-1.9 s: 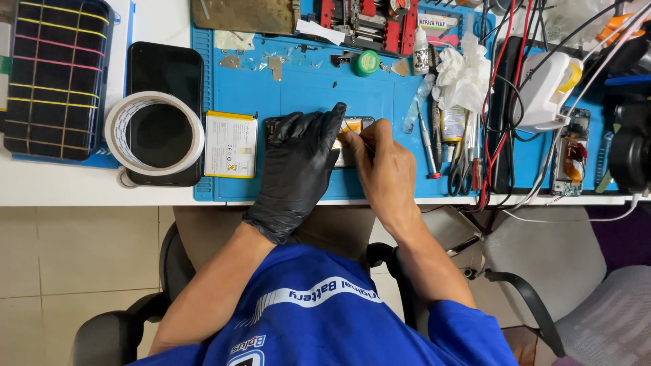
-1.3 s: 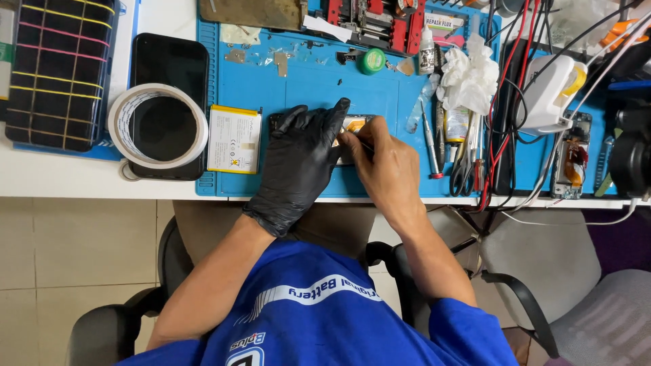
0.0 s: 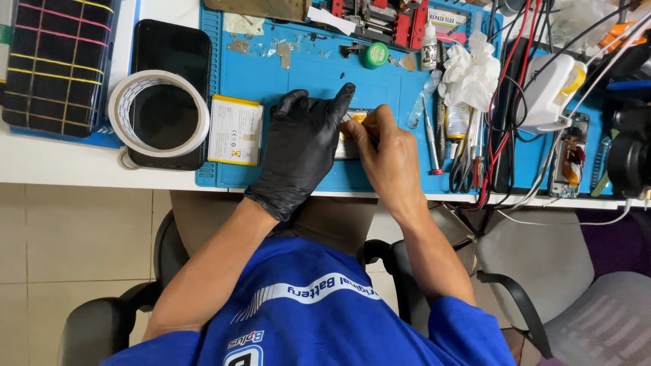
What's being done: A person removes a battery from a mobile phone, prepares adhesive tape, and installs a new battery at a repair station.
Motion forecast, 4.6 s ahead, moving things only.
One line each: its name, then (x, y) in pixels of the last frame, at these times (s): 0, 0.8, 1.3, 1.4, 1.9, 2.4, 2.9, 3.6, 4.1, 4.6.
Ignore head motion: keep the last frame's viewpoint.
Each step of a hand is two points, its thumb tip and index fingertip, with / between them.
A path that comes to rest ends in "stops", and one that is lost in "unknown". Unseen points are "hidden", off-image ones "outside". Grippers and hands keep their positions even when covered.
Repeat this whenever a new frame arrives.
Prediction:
white battery with yellow edges: (236, 131) (236, 131) (236, 131) (236, 131) (236, 131) (300, 230) (360, 262) (345, 213) (352, 141) (343, 121)
metal tweezers: (361, 128) (489, 141) (499, 142) (501, 143) (511, 145) stops
small white tape backing strip: (346, 118) (271, 183) hidden hidden hidden hidden hidden hidden hidden hidden
left hand: (337, 126)/(352, 87) (265, 179)/(255, 139) (146, 125)/(152, 133) (137, 102)/(141, 110) (155, 122)/(132, 115) (242, 226)/(243, 213) (332, 274)/(343, 253) (335, 201)/(337, 202) (307, 163)/(300, 137) (311, 140)/(292, 92)
right hand: (346, 122)/(364, 130) (486, 136)/(490, 135) (408, 151)/(410, 132) (404, 158)/(409, 148) (230, 151)/(236, 64) (292, 252)/(290, 264) (380, 309)/(371, 233) (358, 214)/(354, 193) (359, 168)/(357, 131) (354, 144)/(342, 119)

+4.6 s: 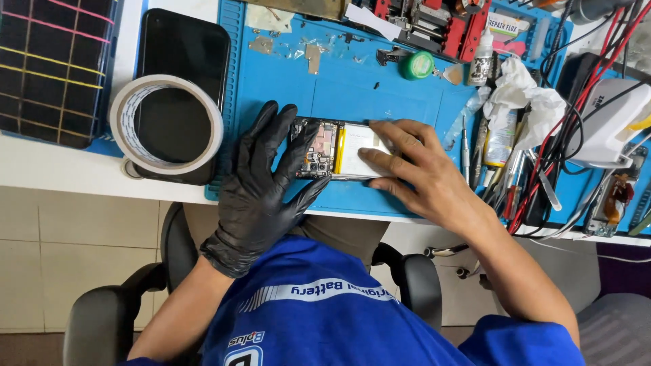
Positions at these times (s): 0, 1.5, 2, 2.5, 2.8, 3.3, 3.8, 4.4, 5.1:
opened black smartphone: (344, 150) (344, 150) (344, 150) (350, 151) (355, 164) (349, 266) (358, 274) (361, 284) (360, 287)
white battery with yellow edges: (364, 151) (367, 151) (367, 151) (363, 152) (369, 169) (347, 293) (349, 300) (348, 310) (346, 310)
left hand: (327, 173)/(312, 125) (375, 195)/(377, 160) (366, 194)/(368, 161) (366, 212)/(368, 182) (338, 247)/(335, 240) (347, 291)/(337, 263) (346, 302)/(334, 275) (349, 306)/(331, 285) (346, 302)/(328, 291)
right hand: (374, 182)/(364, 153) (396, 186)/(397, 164) (400, 187)/(390, 160) (371, 183)/(393, 109) (375, 172)/(385, 160) (411, 280)/(394, 238) (385, 292)/(388, 263) (385, 308)/(391, 285) (391, 317)/(397, 286)

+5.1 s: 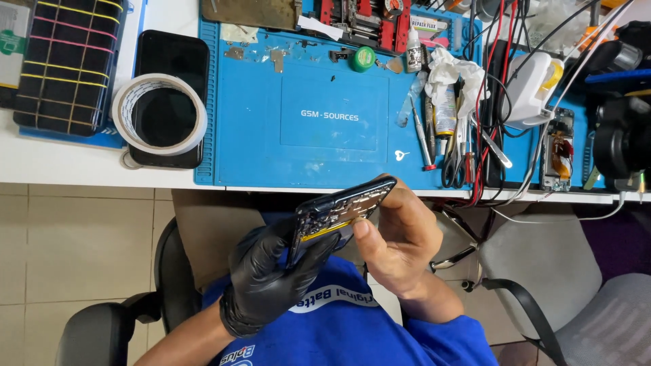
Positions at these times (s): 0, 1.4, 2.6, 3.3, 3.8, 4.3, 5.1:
opened black smartphone: (336, 219) (338, 221) (302, 151) (300, 146) (272, 151) (269, 146) (225, 152)
white battery with yellow edges: (325, 240) (327, 244) (317, 161) (319, 147) (298, 153) (296, 147) hidden
left hand: (326, 237)/(308, 227) (328, 244)/(315, 217) (315, 191)/(309, 166) (34, 163)/(5, 135) (97, 110)/(16, 27) (143, 102)/(34, 47) (150, 118)/(37, 56)
right hand: (359, 222)/(363, 204) (367, 221)/(358, 208) (308, 206)/(335, 123) (326, 182)/(325, 114) (283, 160)/(277, 110) (274, 154)/(266, 111) outside

